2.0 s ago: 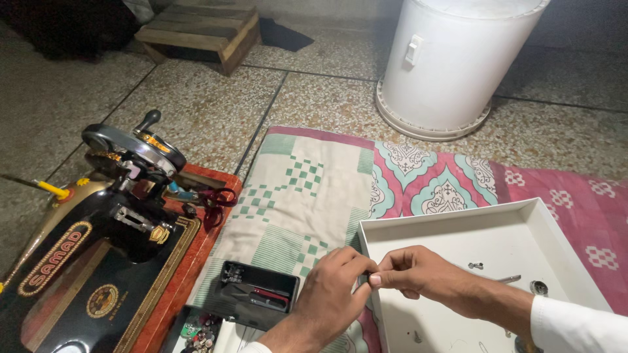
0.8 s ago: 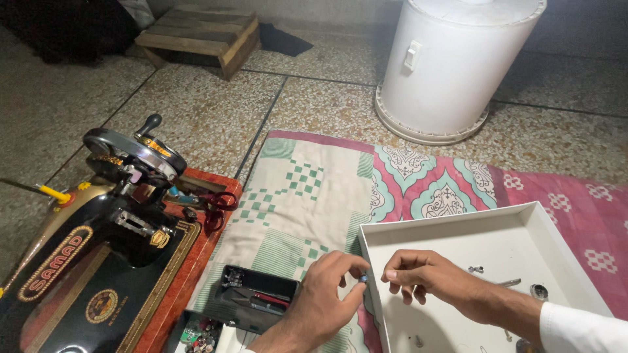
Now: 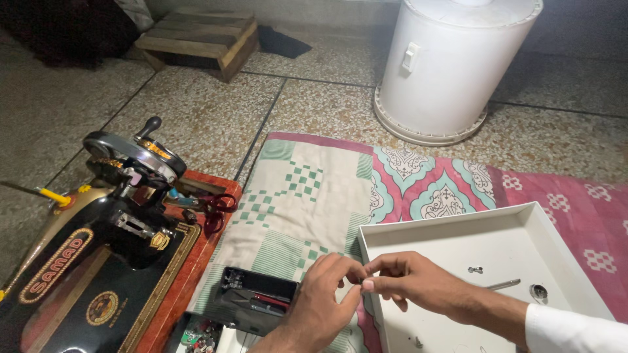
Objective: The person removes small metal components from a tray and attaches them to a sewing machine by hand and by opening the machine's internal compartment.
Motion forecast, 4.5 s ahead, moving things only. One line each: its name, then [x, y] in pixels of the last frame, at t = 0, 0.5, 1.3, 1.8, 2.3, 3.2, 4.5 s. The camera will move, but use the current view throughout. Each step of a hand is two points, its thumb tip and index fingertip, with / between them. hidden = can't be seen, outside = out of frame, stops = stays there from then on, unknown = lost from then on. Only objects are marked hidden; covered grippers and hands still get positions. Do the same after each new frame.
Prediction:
right hand: [366, 284]/[361, 285] [371, 279]/[375, 290] [370, 282]/[374, 289] [361, 275]/[362, 269] [371, 274]/[369, 283] [366, 283]/[377, 287] [368, 277]/[376, 283]

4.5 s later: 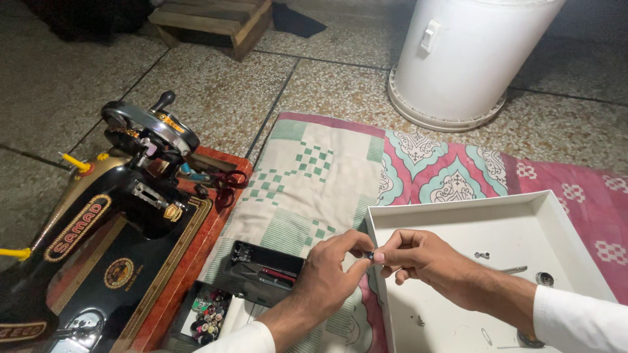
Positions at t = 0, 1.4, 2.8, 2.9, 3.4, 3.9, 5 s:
small metal bobbin with blue thread: [369, 255] [231, 248] hidden hidden hidden hidden hidden
left hand: [371, 261]/[369, 252] [236, 253]/[231, 247] [234, 250]/[228, 236] [232, 251]/[228, 238] [234, 245]/[233, 237] stops
right hand: [379, 255]/[386, 262] [267, 226]/[266, 225] [265, 252]/[239, 251] [263, 252]/[241, 252] [260, 248]/[254, 244] [267, 247]/[250, 245] [283, 238]/[269, 236]

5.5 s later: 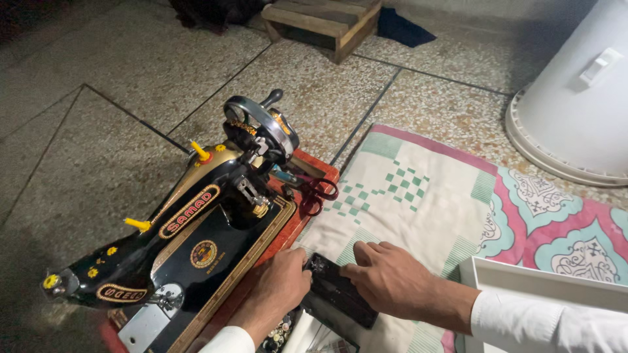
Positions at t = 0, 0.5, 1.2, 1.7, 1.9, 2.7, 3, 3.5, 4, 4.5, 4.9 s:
left hand: [307, 274]/[300, 269] [311, 267]/[301, 268] [307, 269]/[302, 264] [306, 270]/[301, 264] [306, 270]/[302, 264] [393, 275]/[393, 263] [499, 318]/[503, 309] outside outside outside outside
right hand: [357, 283]/[345, 273] [344, 284]/[319, 273] [337, 284]/[320, 278] [339, 287]/[322, 277] [339, 286]/[322, 275] [420, 308]/[404, 291] outside/[514, 345] outside outside outside outside

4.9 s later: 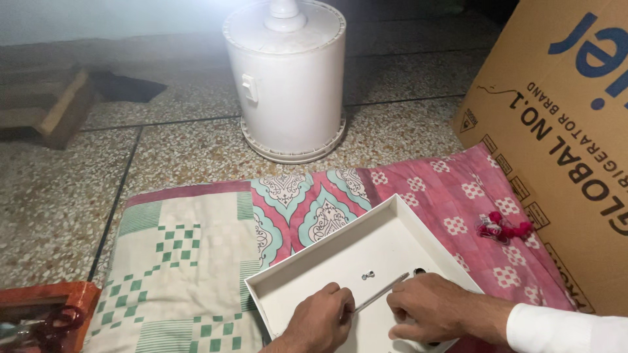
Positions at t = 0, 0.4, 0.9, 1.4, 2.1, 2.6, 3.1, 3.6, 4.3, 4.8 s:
small metal needle clamp: [368, 276] [366, 276] [304, 295] [215, 341] outside outside outside hidden hidden hidden
left hand: [343, 319]/[346, 313] [344, 311]/[341, 303] [302, 304]/[296, 293] outside/[204, 345] outside outside outside outside outside outside
right hand: [401, 332]/[411, 319] [374, 277]/[375, 273] [316, 291]/[309, 289] [224, 340]/[231, 333] outside outside outside outside outside outside

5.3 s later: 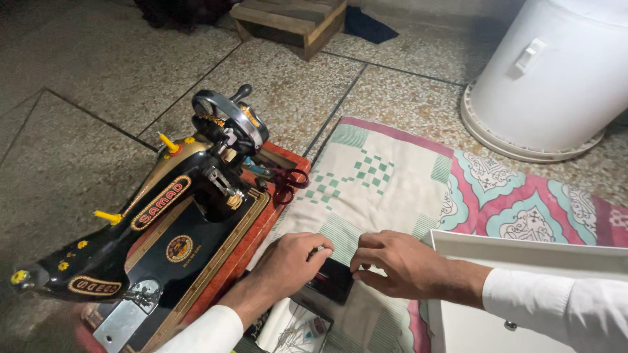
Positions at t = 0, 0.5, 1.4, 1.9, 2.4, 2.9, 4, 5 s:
left hand: [328, 251]/[330, 247] [381, 262]/[381, 256] [516, 313]/[520, 309] [528, 344]/[542, 343] [520, 344]/[532, 332] [516, 340]/[525, 331] [511, 346]/[508, 330] outside
right hand: [362, 277]/[360, 271] [407, 312]/[404, 304] outside outside outside outside outside outside

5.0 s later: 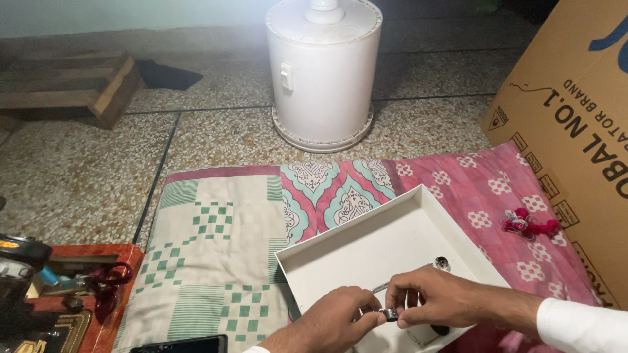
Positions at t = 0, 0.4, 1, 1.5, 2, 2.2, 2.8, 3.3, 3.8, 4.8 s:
round dark metal bobbin: [390, 315] [388, 319] [372, 320] [371, 313] [321, 304] [283, 311] [188, 321] [184, 338] [188, 341] [173, 327]
left hand: [381, 321]/[372, 316] [381, 325]/[378, 318] [367, 333]/[367, 314] [370, 328]/[374, 309] [318, 313]/[320, 307] [284, 316]/[285, 311] [185, 324]/[192, 336] [184, 342]/[189, 343] [180, 343]/[183, 341] [178, 327]/[173, 328]
right hand: [400, 326]/[395, 313] [397, 332]/[394, 314] [434, 271]/[424, 253] [416, 291]/[410, 282] [330, 314]/[321, 298] [295, 316]/[283, 303] [207, 332]/[175, 310] [197, 351]/[179, 334] [207, 349]/[187, 337] [196, 335]/[187, 319]

